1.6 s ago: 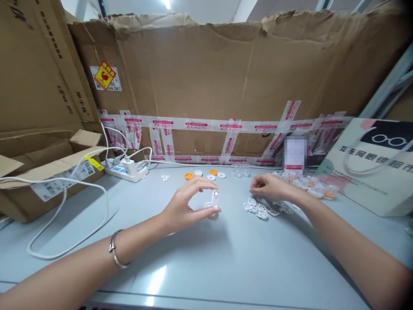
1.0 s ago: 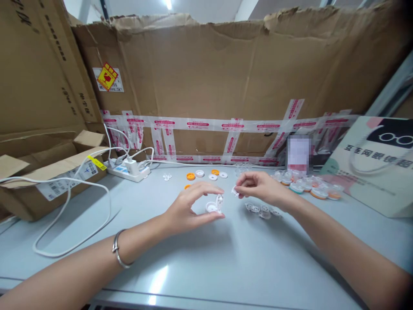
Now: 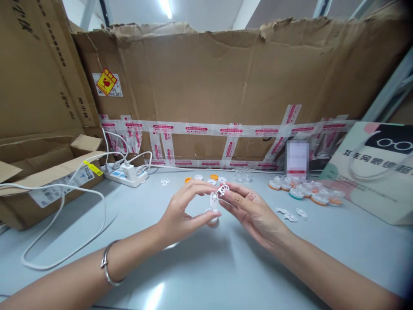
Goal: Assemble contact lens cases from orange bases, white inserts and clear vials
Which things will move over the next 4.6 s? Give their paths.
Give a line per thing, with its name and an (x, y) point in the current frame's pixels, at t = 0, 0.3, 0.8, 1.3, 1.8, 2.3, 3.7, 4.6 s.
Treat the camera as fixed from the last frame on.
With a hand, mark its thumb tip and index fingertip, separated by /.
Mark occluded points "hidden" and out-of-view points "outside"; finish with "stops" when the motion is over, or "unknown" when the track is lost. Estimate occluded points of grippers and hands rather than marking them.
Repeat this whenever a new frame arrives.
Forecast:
white perforated lens basket: (223, 189) (218, 195) (217, 200) stops
left hand: (219, 214)/(219, 193) (214, 206)/(215, 192) (216, 209)/(219, 195) (217, 212)/(218, 198) (216, 210)/(218, 201) (215, 209)/(217, 201) (220, 214)/(220, 201) (218, 212)/(218, 202)
right hand: (225, 192)/(221, 186) (218, 199)/(216, 193) (217, 201)/(210, 194) (215, 204)/(210, 195) (215, 204)/(208, 196) (214, 205)/(208, 203) stops

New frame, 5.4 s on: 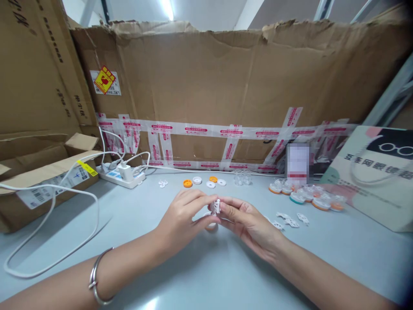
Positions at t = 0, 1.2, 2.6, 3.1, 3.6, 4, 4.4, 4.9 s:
white lens holder stem: (215, 208) (217, 204) (210, 216) (210, 217) (211, 217) (211, 216) (214, 202) (220, 202)
white perforated lens basket: (217, 206) (218, 202) (210, 215) (210, 216) (211, 216) (212, 214) (215, 200) (221, 200)
white round case base: (211, 224) (211, 224) (210, 222) (208, 221) (210, 221) (210, 220) (212, 211) (218, 214)
clear plastic vial: (247, 181) (247, 181) (247, 181) (247, 181) (247, 181) (247, 180) (235, 178) (227, 202)
left hand: (218, 217)/(221, 199) (219, 222)/(216, 197) (214, 230)/(211, 220) (216, 231)/(210, 219) (215, 230)/(211, 219) (215, 231)/(211, 218) (218, 220)/(217, 209) (225, 222)/(224, 201)
right hand: (221, 204)/(214, 201) (218, 204)/(215, 201) (209, 216)/(209, 216) (207, 219)/(210, 216) (250, 179)/(247, 173) (247, 181)/(246, 177) (239, 174)/(238, 167) (232, 192)/(227, 179)

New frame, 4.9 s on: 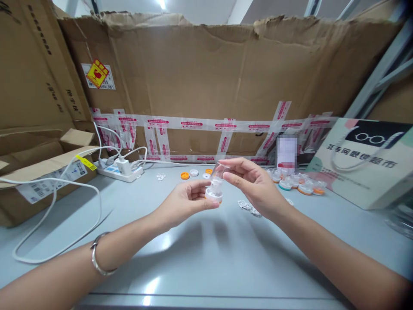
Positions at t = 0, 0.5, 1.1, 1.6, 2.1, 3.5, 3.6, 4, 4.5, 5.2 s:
white lens holder stem: (216, 186) (213, 183) (213, 189) (213, 188) (212, 189) (203, 179) (203, 179) (204, 179) (203, 178) (244, 175)
white perforated lens basket: (216, 184) (214, 181) (213, 187) (213, 186) (213, 187) (203, 177) (203, 177) (204, 178) (203, 176) (244, 174)
white round case base: (214, 195) (212, 192) (212, 199) (211, 197) (211, 197) (204, 187) (204, 187) (204, 188) (204, 184) (244, 180)
clear plastic vial: hidden hidden (213, 188) (211, 187) (207, 187) (195, 175) (194, 175) (196, 176) (197, 175) (242, 174)
left hand: (219, 202)/(219, 186) (217, 198)/(206, 181) (215, 203)/(199, 190) (216, 199)/(199, 188) (219, 203)/(201, 191) (210, 191)/(216, 184) (210, 191)/(215, 184) (211, 192)/(215, 180) (209, 191)/(212, 180) (188, 171)/(189, 165)
right hand: (225, 176)/(221, 165) (219, 184)/(213, 173) (217, 192)/(208, 179) (216, 186)/(218, 182) (213, 187)/(220, 185) (210, 191)/(204, 188) (210, 192)/(207, 189) (209, 193)/(210, 189) (210, 190)/(207, 184) (239, 177)/(241, 174)

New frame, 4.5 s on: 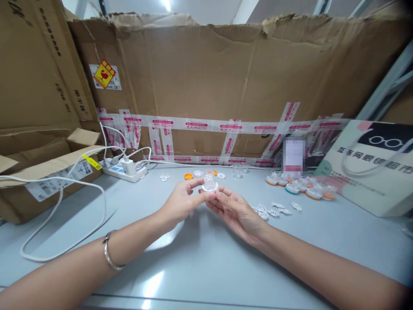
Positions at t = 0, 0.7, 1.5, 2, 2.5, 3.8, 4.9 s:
white lens holder stem: (209, 180) (250, 177) (271, 178) hidden hidden hidden hidden
white perforated lens basket: (209, 178) (250, 177) (271, 177) hidden hidden hidden hidden
white round case base: (210, 187) (250, 183) (271, 182) hidden hidden hidden hidden
clear plastic vial: (209, 180) (250, 177) (271, 176) hidden hidden hidden hidden
white round insert disc: (212, 178) (212, 178) (212, 178) (212, 178) (212, 178) (215, 194) (211, 195)
left hand: (216, 194)/(218, 183) (193, 173)/(195, 166) (162, 172)/(165, 172) (163, 178)/(165, 181) (216, 212)/(220, 217) (201, 204)/(211, 192) (158, 181)/(158, 184)
right hand: (217, 194)/(213, 187) (245, 179)/(247, 176) (274, 186)/(274, 182) (256, 172)/(260, 166) (229, 190)/(228, 188) (229, 198)/(219, 202) (221, 204)/(214, 205)

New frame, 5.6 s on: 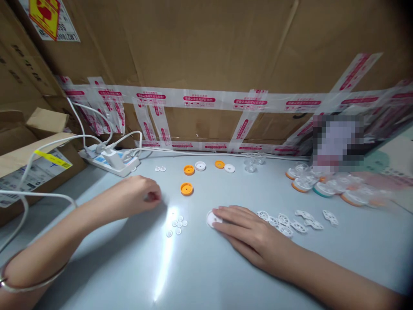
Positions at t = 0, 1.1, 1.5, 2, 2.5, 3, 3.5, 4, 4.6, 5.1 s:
left hand: (159, 202)/(160, 207) (210, 219)/(219, 219) (200, 227)/(220, 219) (200, 230)/(219, 219) (200, 229)/(218, 220) (203, 227)/(217, 215) (199, 212)/(213, 205) (179, 214)/(188, 218) (183, 216)/(187, 223) (191, 219)/(191, 220)
right hand: (230, 235)/(212, 226) (232, 235)/(213, 226) (232, 236)/(213, 225) (231, 232)/(216, 218) (231, 233)/(214, 220) (227, 229)/(212, 215) (228, 225)/(212, 215) (226, 223)/(214, 204) (228, 225)/(214, 204) (226, 224)/(213, 207)

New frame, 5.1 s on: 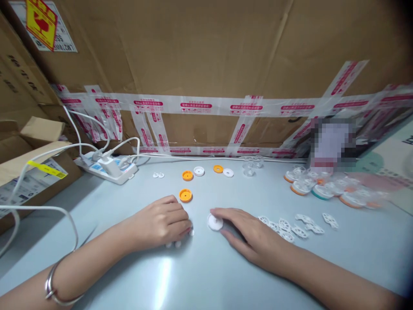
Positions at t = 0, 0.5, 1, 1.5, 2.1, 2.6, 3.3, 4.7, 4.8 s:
small white gear: (192, 232) (208, 222) hidden hidden hidden hidden hidden hidden hidden
left hand: (190, 228)/(190, 229) (204, 221)/(209, 222) (207, 223)/(210, 225) (204, 224)/(213, 223) (197, 241)/(195, 228) (192, 229)/(194, 234) (207, 231)/(216, 232) (203, 230)/(215, 231) (202, 227)/(213, 227)
right hand: (226, 232)/(212, 214) (223, 232)/(212, 216) (222, 233)/(210, 219) (222, 233)/(211, 218) (222, 237)/(215, 211) (230, 235)/(215, 214) (225, 237)/(213, 214) (225, 239)/(215, 218) (225, 242)/(214, 216)

